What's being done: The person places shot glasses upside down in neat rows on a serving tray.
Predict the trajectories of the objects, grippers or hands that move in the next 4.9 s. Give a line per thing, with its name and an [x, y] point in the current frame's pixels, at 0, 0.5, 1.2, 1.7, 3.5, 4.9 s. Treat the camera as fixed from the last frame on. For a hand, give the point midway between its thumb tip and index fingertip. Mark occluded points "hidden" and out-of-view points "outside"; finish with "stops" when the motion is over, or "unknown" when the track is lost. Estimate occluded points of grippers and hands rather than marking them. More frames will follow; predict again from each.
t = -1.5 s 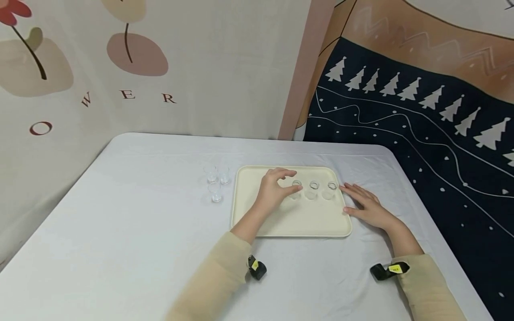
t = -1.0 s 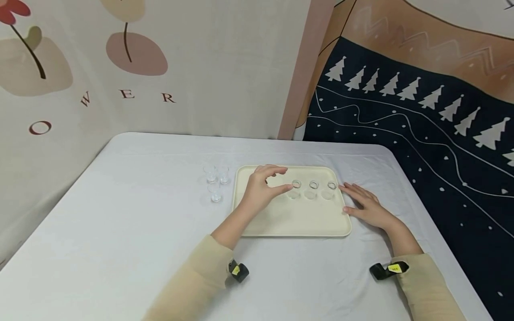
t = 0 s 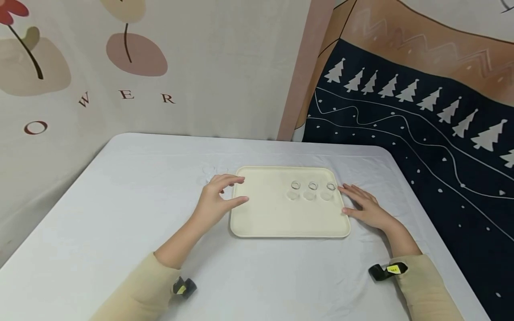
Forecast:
clear shot glass: [214, 193] [214, 193] [214, 193] [213, 192] [208, 187] [245, 185]
left hand: [238, 190] [215, 189] [205, 187] [207, 190] [205, 192] [237, 181]

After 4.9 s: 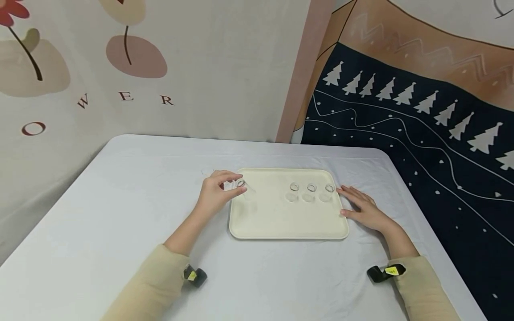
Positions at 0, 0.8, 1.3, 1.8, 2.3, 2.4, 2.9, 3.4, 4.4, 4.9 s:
clear shot glass: [244, 186] [269, 185] [275, 191] stops
left hand: [236, 182] [265, 181] [271, 184] [272, 186] [268, 181] [266, 180] [246, 169] [215, 159] [195, 170] [199, 175]

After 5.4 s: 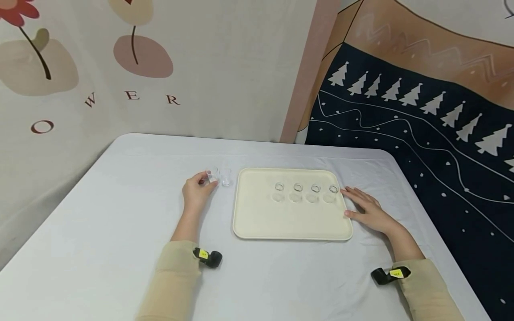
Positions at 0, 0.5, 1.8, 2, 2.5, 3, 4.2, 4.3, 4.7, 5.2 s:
clear shot glass: [213, 176] [211, 174] [217, 165] [224, 166] [243, 175] [257, 185] [262, 193] stops
left hand: [205, 178] [203, 178] [215, 163] [219, 165] [237, 173] [253, 181] [259, 189] [259, 188] [258, 186] [244, 173]

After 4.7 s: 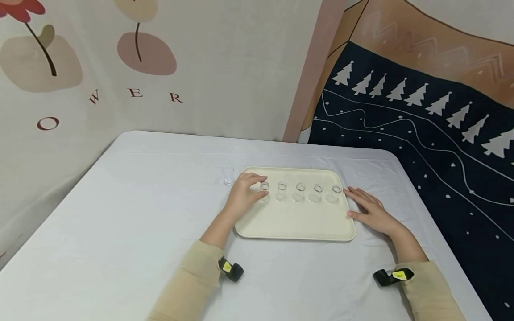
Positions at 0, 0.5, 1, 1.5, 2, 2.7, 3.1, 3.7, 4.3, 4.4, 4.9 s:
clear shot glass: [228, 177] [228, 177] [228, 177] [228, 177] [228, 177] [228, 176] [229, 172] [228, 169] [237, 172] [240, 174] [246, 185]
left hand: [260, 185] [247, 171] [224, 166] [220, 172] [220, 176] [221, 179] [222, 175] [221, 169] [229, 171] [231, 171] [241, 179]

